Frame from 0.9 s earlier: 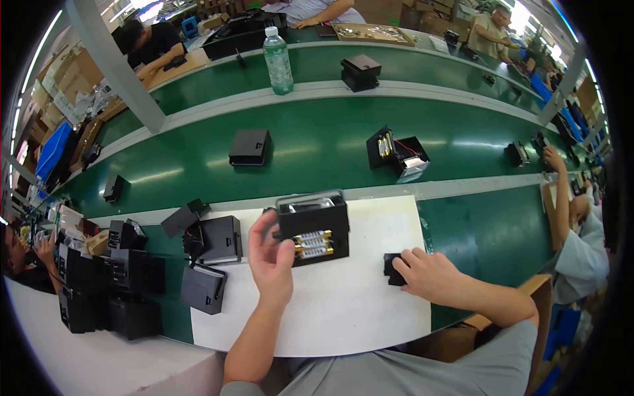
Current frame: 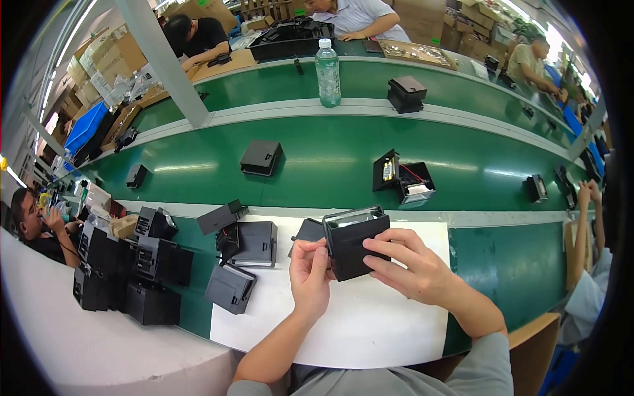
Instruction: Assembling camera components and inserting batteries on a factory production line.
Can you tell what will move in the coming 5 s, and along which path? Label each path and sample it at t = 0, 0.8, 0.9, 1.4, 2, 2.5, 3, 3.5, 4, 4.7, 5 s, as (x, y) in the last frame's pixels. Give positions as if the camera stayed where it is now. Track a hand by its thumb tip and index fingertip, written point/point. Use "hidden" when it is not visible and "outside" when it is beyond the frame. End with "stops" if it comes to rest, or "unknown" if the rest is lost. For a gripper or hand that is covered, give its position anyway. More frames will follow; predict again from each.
black box camera unit: (357, 245) (359, 245) (361, 246) (397, 190) (236, 167) stops
black box camera unit: (405, 180) (405, 180) (405, 180) (405, 180) (314, 183) (285, 215) (325, 234) (322, 229) (344, 242) (360, 245) (376, 252)
small black battery cover: hidden (419, 289) (419, 289) (419, 289) (419, 289) (419, 289) (419, 289) (419, 289) (419, 289) (420, 297) (381, 264)
left hand: (321, 250)/(317, 246) (346, 262)/(329, 242) (347, 263)/(331, 240) (353, 263)/(344, 236) (342, 255)/(342, 242) (310, 236)/(277, 210) (335, 263)/(324, 230) (328, 258)/(322, 229) (337, 265)/(330, 237) (320, 252)/(313, 239) (329, 261)/(321, 252)
right hand: (384, 269)/(377, 261) (380, 250)/(370, 232) (378, 242)/(374, 210) (417, 186)/(421, 157) (302, 192)/(293, 154) (286, 181)/(302, 156) (331, 269)/(327, 211) (324, 267)/(317, 211) (341, 250)/(339, 209) (429, 294)/(419, 287) (399, 261)/(385, 252)

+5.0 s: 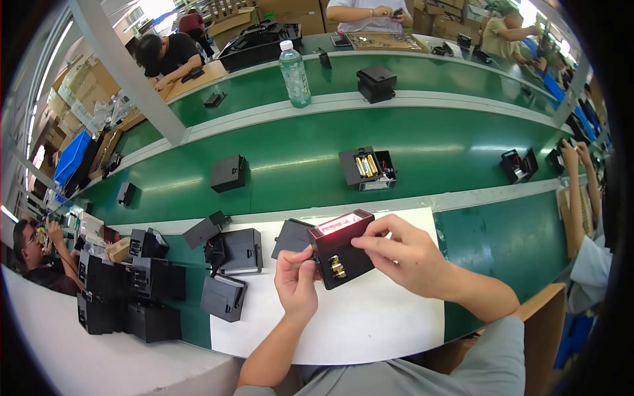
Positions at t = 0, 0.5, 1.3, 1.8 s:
black box camera unit: (344, 247) (326, 242) (449, 160) (449, 160)
black box camera unit: (368, 168) (368, 168) (326, 168) (392, 236)
small black battery cover: (357, 258) (335, 254) hidden hidden
left hand: (310, 260)/(302, 252) (320, 264)/(306, 246) (331, 179)/(303, 152) (379, 257)/(376, 211)
right hand: (378, 253)/(361, 245) (352, 250)/(343, 244) (491, 153)/(499, 149) (466, 176)/(470, 158)

